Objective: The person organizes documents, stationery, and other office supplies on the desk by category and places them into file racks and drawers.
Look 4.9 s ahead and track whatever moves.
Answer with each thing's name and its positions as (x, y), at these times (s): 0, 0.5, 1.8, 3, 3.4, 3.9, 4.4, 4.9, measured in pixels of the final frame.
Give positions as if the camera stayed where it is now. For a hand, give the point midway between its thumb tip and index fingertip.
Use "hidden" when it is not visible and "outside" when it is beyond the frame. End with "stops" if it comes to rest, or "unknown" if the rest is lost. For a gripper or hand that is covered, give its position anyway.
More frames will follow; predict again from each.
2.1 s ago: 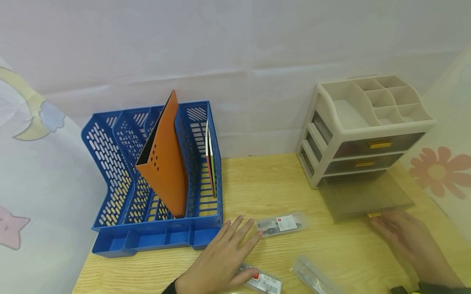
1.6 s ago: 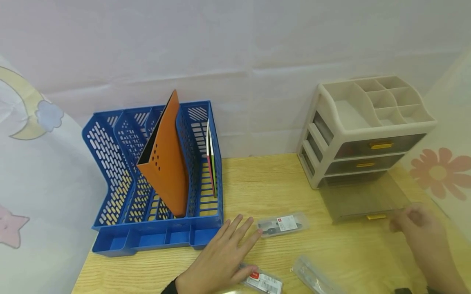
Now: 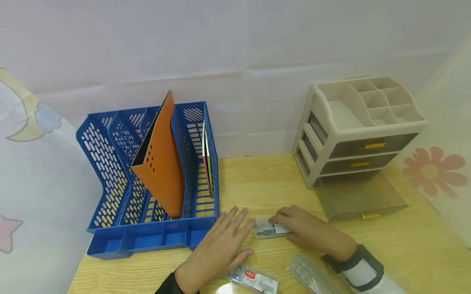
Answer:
clear compass case with white label: (277, 227) (283, 204) (341, 187) (338, 193) (332, 195) (325, 190) stops
clear compass case with red and white label: (254, 279) (254, 279) (254, 279) (254, 279) (254, 279) (254, 279) (256, 281) (256, 269)
left hand: (259, 237) (257, 235) (256, 235) (257, 237) (257, 237) (257, 239) (266, 274) (251, 264)
right hand: (282, 228) (291, 205) (354, 185) (349, 188) (343, 192) (344, 188) (329, 192) (312, 202)

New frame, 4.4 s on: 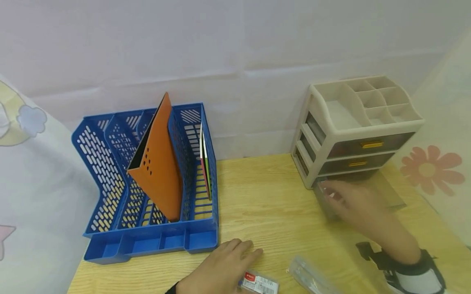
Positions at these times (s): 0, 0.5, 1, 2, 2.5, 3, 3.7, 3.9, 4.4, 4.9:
clear compass case with red and white label: (256, 283) (256, 271) (259, 228) (275, 204) (302, 190) (340, 196) (356, 189) (352, 190) (346, 193) (346, 194)
left hand: (265, 276) (250, 266) (254, 228) (267, 201) (254, 209) (258, 238) (259, 253) stops
right hand: (328, 192) (311, 203) (294, 211) (282, 211) (317, 204) (357, 207) (367, 192) (361, 190) (349, 190) unknown

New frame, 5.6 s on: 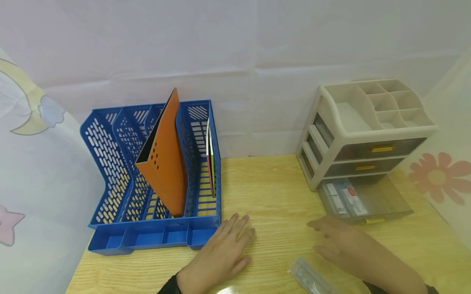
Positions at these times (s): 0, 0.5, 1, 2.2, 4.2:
frosted clear plastic compass case: (313, 279) (308, 278) (308, 259) (281, 225) (370, 193)
right hand: (317, 238) (304, 281) (302, 248) (283, 222) (376, 189)

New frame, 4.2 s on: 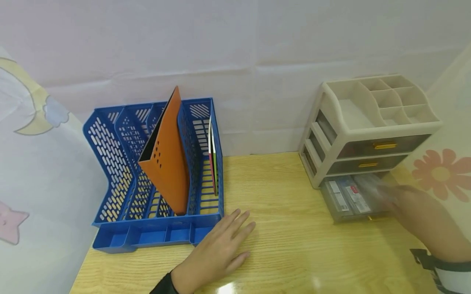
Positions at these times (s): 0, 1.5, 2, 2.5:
right hand: (379, 186) (414, 208) unknown

